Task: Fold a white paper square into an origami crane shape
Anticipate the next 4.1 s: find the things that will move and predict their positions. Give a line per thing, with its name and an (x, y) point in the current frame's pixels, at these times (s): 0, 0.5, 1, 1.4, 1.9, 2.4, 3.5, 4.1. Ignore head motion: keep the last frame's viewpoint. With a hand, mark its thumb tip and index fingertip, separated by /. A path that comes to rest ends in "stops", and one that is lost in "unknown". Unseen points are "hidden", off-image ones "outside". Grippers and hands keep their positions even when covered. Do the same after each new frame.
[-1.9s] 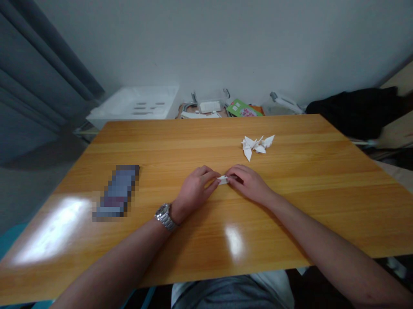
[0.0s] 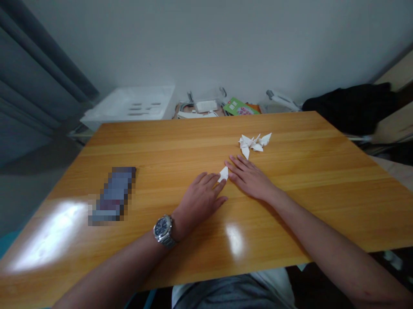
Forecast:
left hand: (226, 198)/(227, 182) (225, 197)/(228, 181) (219, 184)/(221, 180) (218, 183)/(217, 175) (219, 183)/(220, 174) (219, 184)/(219, 176) (218, 183)/(219, 180) (219, 184)/(220, 182)
right hand: (230, 176)/(225, 163) (229, 177)/(222, 172) (226, 178)/(222, 172) (225, 180)/(221, 172) (224, 181)/(222, 171) (224, 181)/(219, 171) (225, 181)/(224, 180) (226, 181)/(222, 183)

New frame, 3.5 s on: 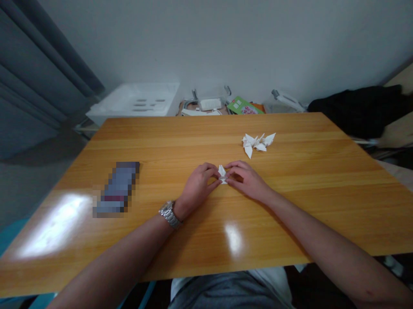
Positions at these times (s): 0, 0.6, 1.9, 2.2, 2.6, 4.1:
left hand: (220, 181)/(221, 178) (221, 181)/(222, 179) (221, 182)/(221, 179) (219, 185)/(221, 180) (219, 187)/(223, 175) (222, 192)/(224, 178)

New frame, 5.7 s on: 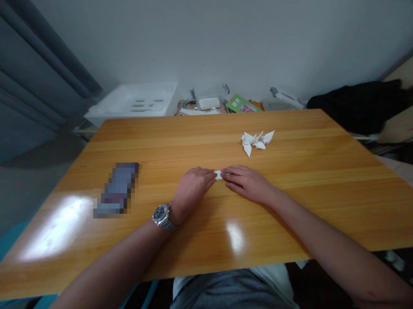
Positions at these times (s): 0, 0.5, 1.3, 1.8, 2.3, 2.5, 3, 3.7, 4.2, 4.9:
left hand: (216, 180)/(216, 178) (217, 182)/(218, 180) (218, 183)/(224, 176) (219, 186)/(226, 177) (221, 188)/(226, 176) (221, 185)/(225, 176) (219, 180)/(221, 171) (220, 179)/(221, 170) (220, 179)/(220, 171) (221, 177)/(220, 174)
right hand: (228, 184)/(219, 178) (230, 178)/(225, 176) (232, 170)/(228, 171) (232, 171)/(227, 168) (229, 174)/(225, 175) (228, 175)/(225, 177) (226, 177)/(226, 173) (226, 177)/(224, 169) (226, 178)/(226, 169) (225, 179)/(225, 174)

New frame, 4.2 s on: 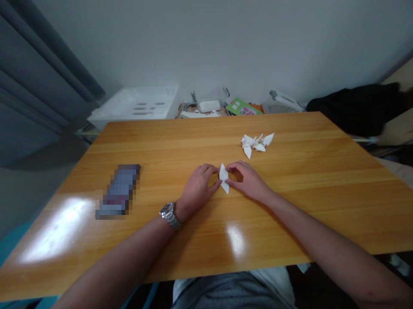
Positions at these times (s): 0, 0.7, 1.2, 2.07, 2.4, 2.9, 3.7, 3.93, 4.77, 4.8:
left hand: (220, 181)/(220, 173) (221, 179)/(221, 176) (220, 178)/(220, 178) (220, 181)/(221, 177) (220, 181)/(220, 180) (220, 183)/(221, 180) (221, 183)/(222, 182) (220, 186)/(224, 184) (217, 189)/(224, 181) (217, 189)/(223, 181)
right hand: (226, 180)/(226, 171) (226, 181)/(226, 176) (225, 182)/(225, 177) (225, 182)/(226, 179) (225, 181)/(226, 179) (225, 181)/(226, 181) (227, 184)/(225, 185) (229, 185)/(224, 186) (229, 188)/(222, 178) (229, 188)/(221, 178)

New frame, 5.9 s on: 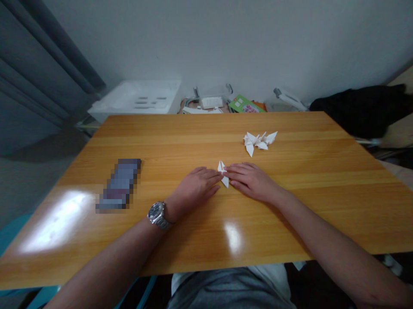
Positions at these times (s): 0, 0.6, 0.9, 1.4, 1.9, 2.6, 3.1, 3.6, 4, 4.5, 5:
folded white paper: (223, 174) (225, 175) (227, 175) (227, 174) (227, 180) (231, 185) (232, 183) (232, 183) (233, 182) stops
left hand: (218, 187)/(225, 177) (220, 188)/(225, 177) (220, 181)/(224, 173) (217, 173)/(220, 169) (225, 175)/(222, 176) (224, 176)/(222, 175) (225, 178)/(222, 174) (224, 177)/(220, 174) (224, 176)/(221, 172) (225, 178)/(219, 175) (224, 178)/(223, 176)
right hand: (232, 182)/(222, 176) (227, 176)/(227, 167) (227, 179)/(227, 168) (228, 178)/(227, 168) (223, 182)/(225, 176) (228, 183)/(225, 184) (229, 182)/(225, 183) (226, 183)/(225, 184) (228, 180)/(227, 183) stops

